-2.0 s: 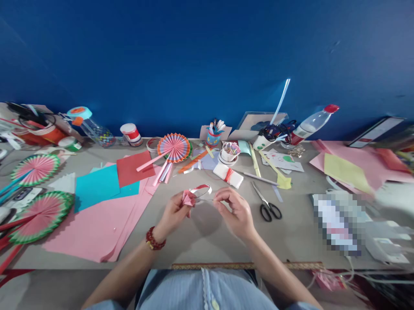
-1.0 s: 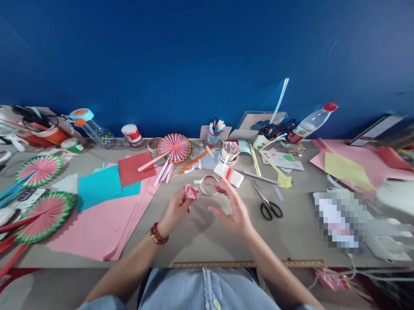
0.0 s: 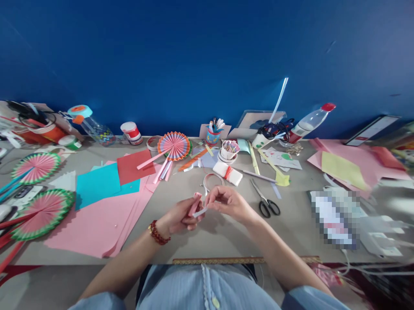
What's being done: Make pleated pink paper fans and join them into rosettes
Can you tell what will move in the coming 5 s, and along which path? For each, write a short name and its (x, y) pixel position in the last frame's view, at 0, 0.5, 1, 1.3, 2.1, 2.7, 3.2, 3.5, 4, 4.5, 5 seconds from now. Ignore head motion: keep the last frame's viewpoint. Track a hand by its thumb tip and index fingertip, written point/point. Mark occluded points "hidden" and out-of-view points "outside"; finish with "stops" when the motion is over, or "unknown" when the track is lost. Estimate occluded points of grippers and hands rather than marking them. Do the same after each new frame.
left hand: (199, 193)/(202, 208) (200, 195)/(207, 214) (199, 193)/(205, 216) (199, 193)/(206, 215) (197, 193)/(205, 214) (197, 193)/(206, 211) (202, 213)/(207, 207) (201, 213)/(209, 205) (201, 212)/(210, 204) (203, 216)/(210, 208) (202, 205)/(205, 202)
right hand: (209, 205)/(212, 205) (197, 204)/(203, 202) (198, 200)/(201, 200) (198, 202)/(201, 200) (197, 202)/(200, 199) (199, 203)/(200, 201) (198, 202)/(201, 201) (199, 202)/(199, 202) (197, 201)/(198, 197) (198, 200)/(197, 183) (207, 203)/(205, 183)

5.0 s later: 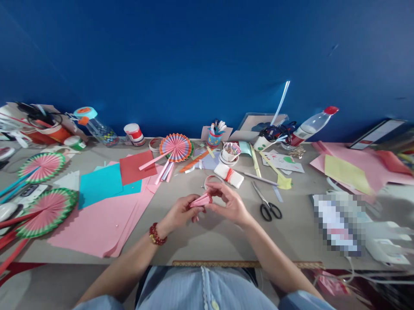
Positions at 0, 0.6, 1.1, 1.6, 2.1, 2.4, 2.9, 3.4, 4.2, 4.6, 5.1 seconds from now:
small pleated pink paper fan: (201, 201) (206, 202) (204, 206) (203, 205) (204, 205) (203, 205) (204, 205) (202, 204) (204, 203) (205, 207) (207, 209)
left hand: (203, 207)/(205, 204) (199, 205)/(204, 201) (200, 203)/(204, 208) (200, 203)/(205, 208) (200, 201)/(205, 207) (198, 199)/(204, 206) (200, 202)/(207, 208) (197, 199)/(204, 197) (201, 202)/(206, 205) (203, 205)/(206, 216) (206, 213)/(210, 216)
right hand: (207, 205)/(206, 184) (214, 208)/(213, 188) (212, 213)/(210, 197) (212, 212)/(210, 207) (212, 213)/(210, 208) (212, 212)/(209, 208) (214, 213)/(209, 210) (214, 213)/(211, 210) (215, 212)/(213, 208) (213, 210)/(211, 203) (210, 218)/(207, 196)

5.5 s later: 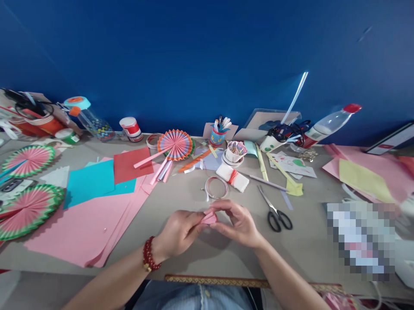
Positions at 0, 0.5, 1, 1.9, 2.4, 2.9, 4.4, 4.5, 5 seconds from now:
small pleated pink paper fan: (209, 218) (209, 218) (204, 213) (201, 195) (189, 189) (192, 180) (187, 181) stops
left hand: (205, 225)/(204, 229) (203, 221)/(205, 219) (204, 220)/(207, 212) (196, 200)/(195, 195) (182, 197)/(177, 186) (189, 186)/(187, 174) (100, 253)/(101, 228) (91, 257)/(92, 247) (54, 257)/(62, 247)
right hand: (213, 224)/(210, 206) (212, 219)/(208, 216) (209, 225)/(204, 199) (216, 201)/(212, 189) (211, 214)/(205, 205) (213, 211)/(207, 209) (211, 211)/(208, 213) (209, 213)/(205, 216) (207, 217)/(205, 220)

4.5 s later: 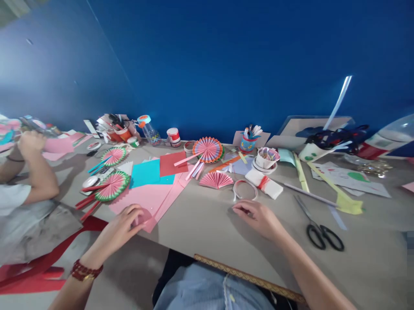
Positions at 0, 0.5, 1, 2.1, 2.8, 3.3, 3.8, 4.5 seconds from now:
large pink paper sheet: (148, 201) (149, 195) (162, 174) (223, 214) (220, 200) (204, 184) (114, 226) (154, 249)
left hand: (144, 224)/(144, 218) (129, 212)/(132, 209) (136, 191)/(139, 187) (226, 287)/(239, 291) (200, 196)/(200, 196) (187, 193)/(187, 189) (90, 235)/(107, 225) (116, 251)/(136, 242)

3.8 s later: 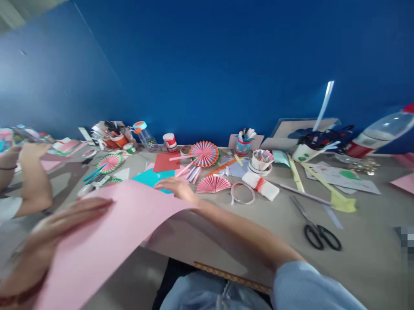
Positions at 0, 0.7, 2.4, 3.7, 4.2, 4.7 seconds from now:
thin roll of double-sided tape: (243, 193) (243, 193) (243, 193) (243, 193) (250, 196) (263, 194)
large pink paper sheet: (110, 236) (153, 259) (207, 195) (243, 282) (245, 273) (249, 268)
white packet with red band: (261, 185) (261, 185) (261, 185) (261, 185) (261, 185) (273, 183)
left hand: (85, 246)/(103, 235) (112, 262)/(133, 252) unknown
right hand: (161, 198)/(154, 193) (146, 234)/(141, 212) (245, 204)/(233, 205) (287, 272)/(268, 265) (284, 273)/(268, 265) (292, 275)/(272, 262)

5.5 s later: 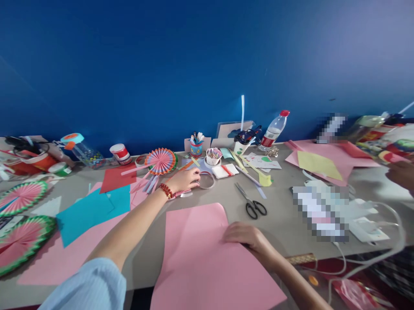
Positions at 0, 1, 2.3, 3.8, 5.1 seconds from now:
large pink paper sheet: (204, 261) (203, 260) (204, 259) (202, 248) (197, 226)
left hand: (199, 183)/(198, 182) (188, 166)/(189, 167) (185, 192)/(186, 191) (163, 240)/(189, 230) (170, 246)/(171, 238)
right hand: (236, 250)/(222, 243) (235, 246)/(222, 240) (234, 245)/(222, 240) (232, 231)/(220, 229) (222, 218)/(223, 194)

